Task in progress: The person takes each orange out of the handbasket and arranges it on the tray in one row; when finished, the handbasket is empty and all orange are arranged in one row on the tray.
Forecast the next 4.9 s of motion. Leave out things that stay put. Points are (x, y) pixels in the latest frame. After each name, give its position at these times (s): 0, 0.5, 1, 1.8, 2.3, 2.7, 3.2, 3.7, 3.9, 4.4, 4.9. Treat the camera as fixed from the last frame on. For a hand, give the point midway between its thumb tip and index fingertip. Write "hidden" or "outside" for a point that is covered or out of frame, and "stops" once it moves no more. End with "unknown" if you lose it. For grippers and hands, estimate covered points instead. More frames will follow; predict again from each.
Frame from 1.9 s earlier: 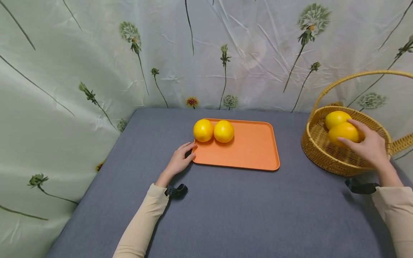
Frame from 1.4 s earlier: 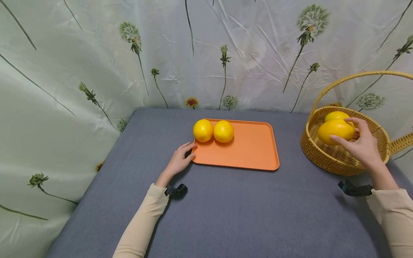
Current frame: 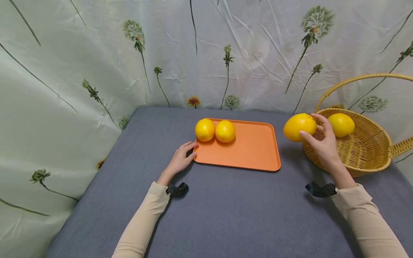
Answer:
orange: (299, 128) (286, 130) (273, 131) (255, 134) (254, 134) (249, 134) (246, 134) stops
right hand: (306, 124) (290, 126) (277, 124) (257, 125) (256, 124) (250, 124) (248, 124) (249, 123) (249, 124) (255, 124) (270, 121)

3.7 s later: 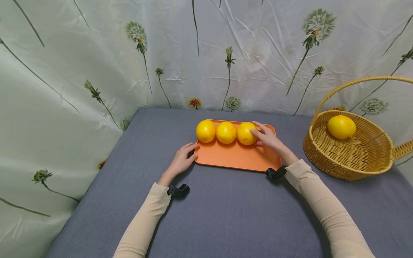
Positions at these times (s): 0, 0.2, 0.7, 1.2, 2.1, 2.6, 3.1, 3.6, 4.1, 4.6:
right hand: (250, 125) (250, 125) (256, 125) (272, 122) (317, 112) (338, 107) (346, 111) (344, 117) (336, 124) (339, 124)

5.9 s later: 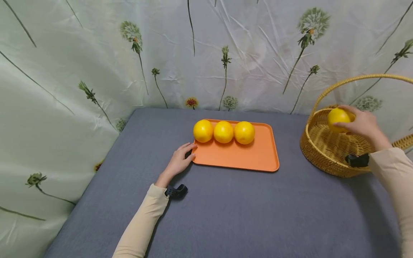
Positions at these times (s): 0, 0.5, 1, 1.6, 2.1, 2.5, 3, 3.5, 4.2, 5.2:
orange: (339, 120) (341, 123) (338, 124) (336, 123) (324, 123) (312, 125) (300, 128) (285, 133) (270, 137) (266, 138)
right hand: (337, 114) (338, 116) (336, 118) (336, 117) (326, 119) (314, 120) (301, 123) (285, 127) (269, 130) (266, 132)

